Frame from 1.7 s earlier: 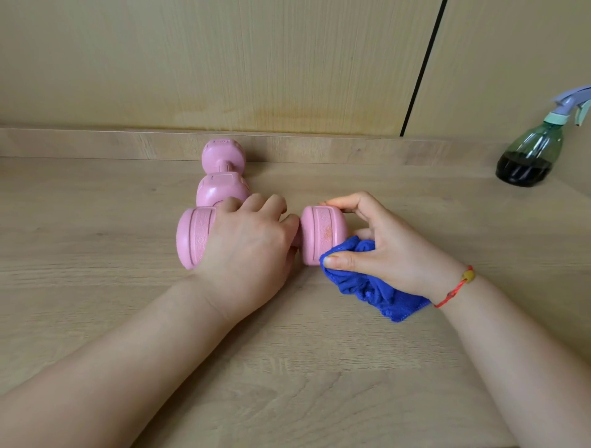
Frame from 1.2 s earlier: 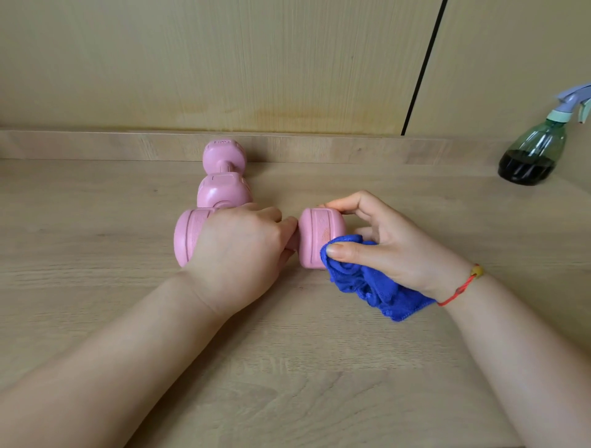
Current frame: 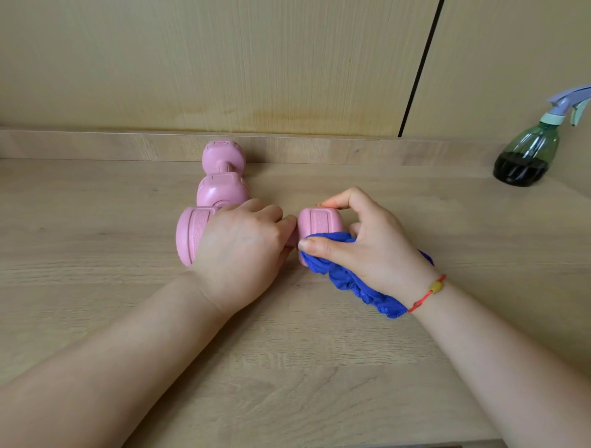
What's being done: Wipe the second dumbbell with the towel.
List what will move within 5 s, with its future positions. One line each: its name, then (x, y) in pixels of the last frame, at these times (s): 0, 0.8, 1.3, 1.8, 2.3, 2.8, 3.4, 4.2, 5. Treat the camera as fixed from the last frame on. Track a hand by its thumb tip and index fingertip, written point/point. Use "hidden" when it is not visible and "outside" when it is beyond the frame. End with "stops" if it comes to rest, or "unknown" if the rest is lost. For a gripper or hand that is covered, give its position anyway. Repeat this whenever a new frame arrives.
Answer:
pink dumbbell: (260, 236) (261, 239) (261, 237) (263, 239) (265, 238) (263, 237) (265, 240) (265, 239) (265, 250)
blue towel: (358, 282) (357, 270) (361, 288) (351, 270) (361, 292) (368, 289) (358, 266) (356, 268) (403, 236)
left hand: (281, 238)/(272, 243) (276, 241)/(275, 239) (278, 238)/(275, 241) (284, 233)/(284, 231) (281, 238)/(281, 235) (282, 240)/(279, 237) (283, 238)/(285, 231) (293, 250)/(284, 226) (282, 261)/(272, 258)
right hand: (302, 247)/(322, 212) (319, 203)/(327, 215) (304, 270)/(322, 209) (312, 205)/(329, 218) (308, 272)/(323, 208) (323, 273)/(321, 209) (325, 200)/(334, 216) (336, 203)/(332, 217) (417, 117)/(416, 144)

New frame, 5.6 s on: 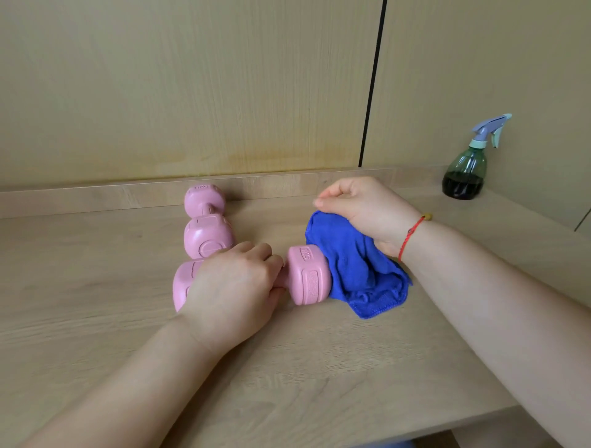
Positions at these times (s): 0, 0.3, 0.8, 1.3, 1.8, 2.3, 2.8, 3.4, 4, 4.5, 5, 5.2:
pink dumbbell: (252, 281) (252, 281) (253, 281) (253, 282) (253, 282) (253, 281) (252, 280) (253, 269) (251, 275) (252, 272) stops
blue towel: (356, 265) (349, 267) (355, 265) (349, 273) (343, 279) (341, 278) (338, 280) (336, 285) (344, 273) (344, 274) (351, 282) (350, 283)
left hand: (266, 294)/(259, 289) (265, 294)/(259, 288) (271, 280)/(262, 286) (272, 279)/(264, 285) (271, 279)/(264, 285) (275, 278)/(266, 284) (276, 273)/(267, 283) (265, 268)/(267, 264) (281, 274)/(268, 278) (276, 270)/(265, 275) stops
right hand: (313, 204)/(315, 207) (314, 234)/(304, 219) (323, 226)/(325, 226) (310, 238)/(311, 217) (304, 260)/(297, 253) (305, 233)/(309, 250) (298, 244)/(308, 255) (297, 268)/(300, 239) (321, 234)/(306, 231) (315, 237)/(308, 245) (322, 266)/(303, 234) (318, 272)/(303, 234)

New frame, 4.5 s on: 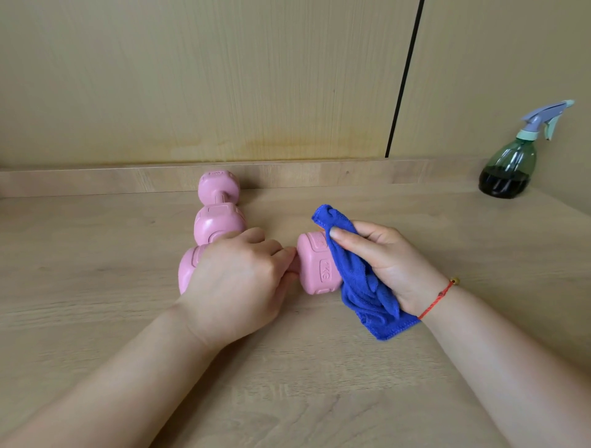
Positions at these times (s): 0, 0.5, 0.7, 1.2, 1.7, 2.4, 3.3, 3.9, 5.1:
blue towel: (363, 278) (371, 288) (370, 288) (372, 291) (371, 286) (367, 291) (358, 290) (347, 289) (363, 290)
left hand: (288, 269)/(276, 273) (289, 267)/(273, 270) (289, 268)/(274, 269) (288, 270)/(273, 272) (288, 270)/(274, 272) (282, 268)/(270, 269) (275, 269)/(266, 273) (271, 275)/(267, 275) (282, 270)/(270, 272)
right hand: (332, 234)/(325, 243) (339, 268)/(319, 230) (334, 274)/(319, 230) (344, 280)/(323, 232) (341, 267)/(325, 235) (335, 275)/(323, 233) (321, 263)/(313, 232) (301, 269)/(309, 231) (324, 263)/(312, 231)

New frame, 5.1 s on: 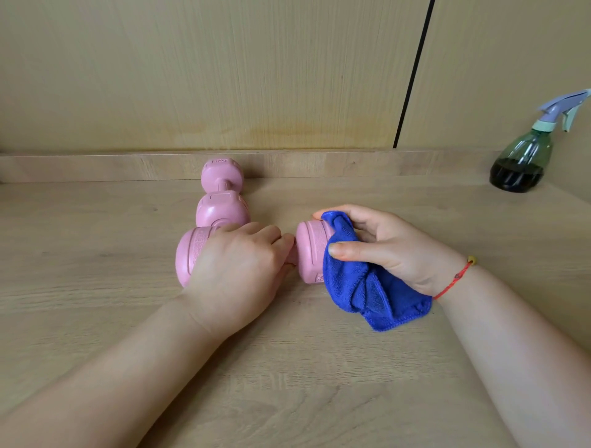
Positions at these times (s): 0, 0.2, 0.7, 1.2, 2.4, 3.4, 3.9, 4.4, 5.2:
pink dumbbell: (260, 254) (260, 254) (261, 254) (262, 255) (262, 254) (262, 264) (262, 266) (263, 268) (260, 262)
blue towel: (367, 281) (360, 280) (366, 282) (368, 281) (364, 280) (370, 282) (365, 275) (357, 283) (359, 291)
left hand: (284, 259)/(271, 261) (283, 258)/(272, 260) (284, 261)/(274, 261) (279, 263)/(275, 261) (281, 259)/(277, 257) (276, 272)/(271, 270) (262, 285)/(273, 274) (265, 288)/(274, 278) (269, 276)/(277, 265)
right hand: (327, 253)/(315, 220) (311, 254)/(315, 217) (322, 256)/(317, 221) (330, 255)/(319, 218) (319, 254)/(318, 224) (332, 259)/(324, 234) (318, 239)/(324, 224) (311, 260)/(308, 229) (320, 278)/(312, 225)

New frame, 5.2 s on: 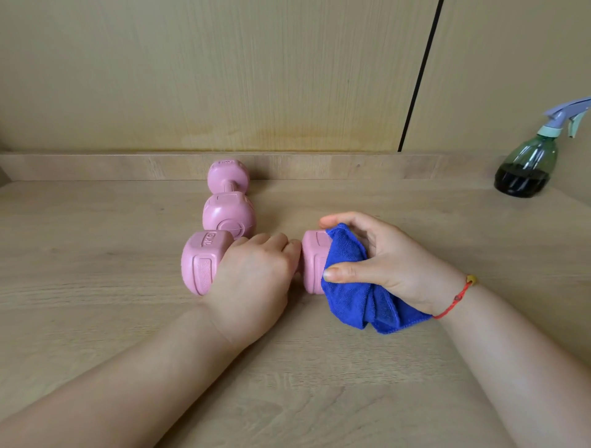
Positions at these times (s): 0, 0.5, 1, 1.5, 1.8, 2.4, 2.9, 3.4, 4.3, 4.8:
pink dumbbell: (266, 262) (263, 262) (265, 262) (265, 264) (265, 263) (265, 263) (265, 263) (263, 262) (257, 256) (250, 230)
blue towel: (365, 293) (369, 276) (358, 280) (352, 282) (343, 285) (353, 285) (358, 299) (353, 302) (363, 300) (357, 289)
left hand: (275, 277)/(283, 266) (279, 275)/(282, 265) (277, 273)/(285, 263) (276, 282)/(284, 269) (280, 277)/(283, 272) (271, 283)/(282, 270) (274, 279)/(282, 268) (280, 272)/(283, 264) (276, 257)/(278, 259) (265, 234)/(260, 234)
right hand: (326, 279)/(318, 227) (328, 223)/(330, 235) (308, 233)/(323, 239) (307, 222)/(327, 240) (290, 249)/(311, 235) (307, 215)/(330, 227) (360, 238)/(374, 207) (344, 241)/(322, 220) (363, 249)/(347, 237) (361, 229)/(347, 211)

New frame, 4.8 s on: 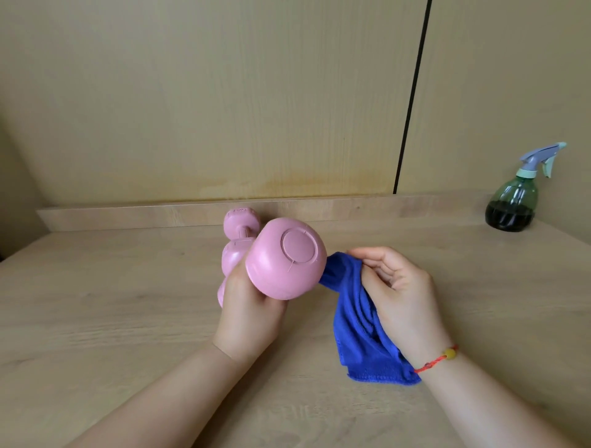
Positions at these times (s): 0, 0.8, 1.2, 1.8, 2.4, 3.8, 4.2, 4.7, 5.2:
pink dumbbell: (266, 273) (269, 272) (268, 281) (273, 287) (266, 277) (282, 293) (289, 294) (295, 296) (294, 293)
blue towel: (361, 323) (311, 341) (300, 348) (311, 346) (333, 326) (385, 318) (375, 314) (371, 307) (394, 329)
left hand: (279, 276)/(274, 276) (297, 267)/(297, 252) (302, 270)/(300, 275) (303, 282)/(293, 282) (288, 272)/(285, 269) (299, 300)/(305, 286) (317, 293)/(315, 262) (267, 343)/(255, 256) (269, 335)/(257, 274)
right hand: (361, 269)/(348, 254) (282, 196)/(254, 217) (296, 232)/(288, 205) (308, 245)/(292, 222) (344, 263)/(327, 234) (365, 284)/(356, 271) (370, 282)/(355, 265) (376, 276)/(352, 259) (365, 282)/(336, 272)

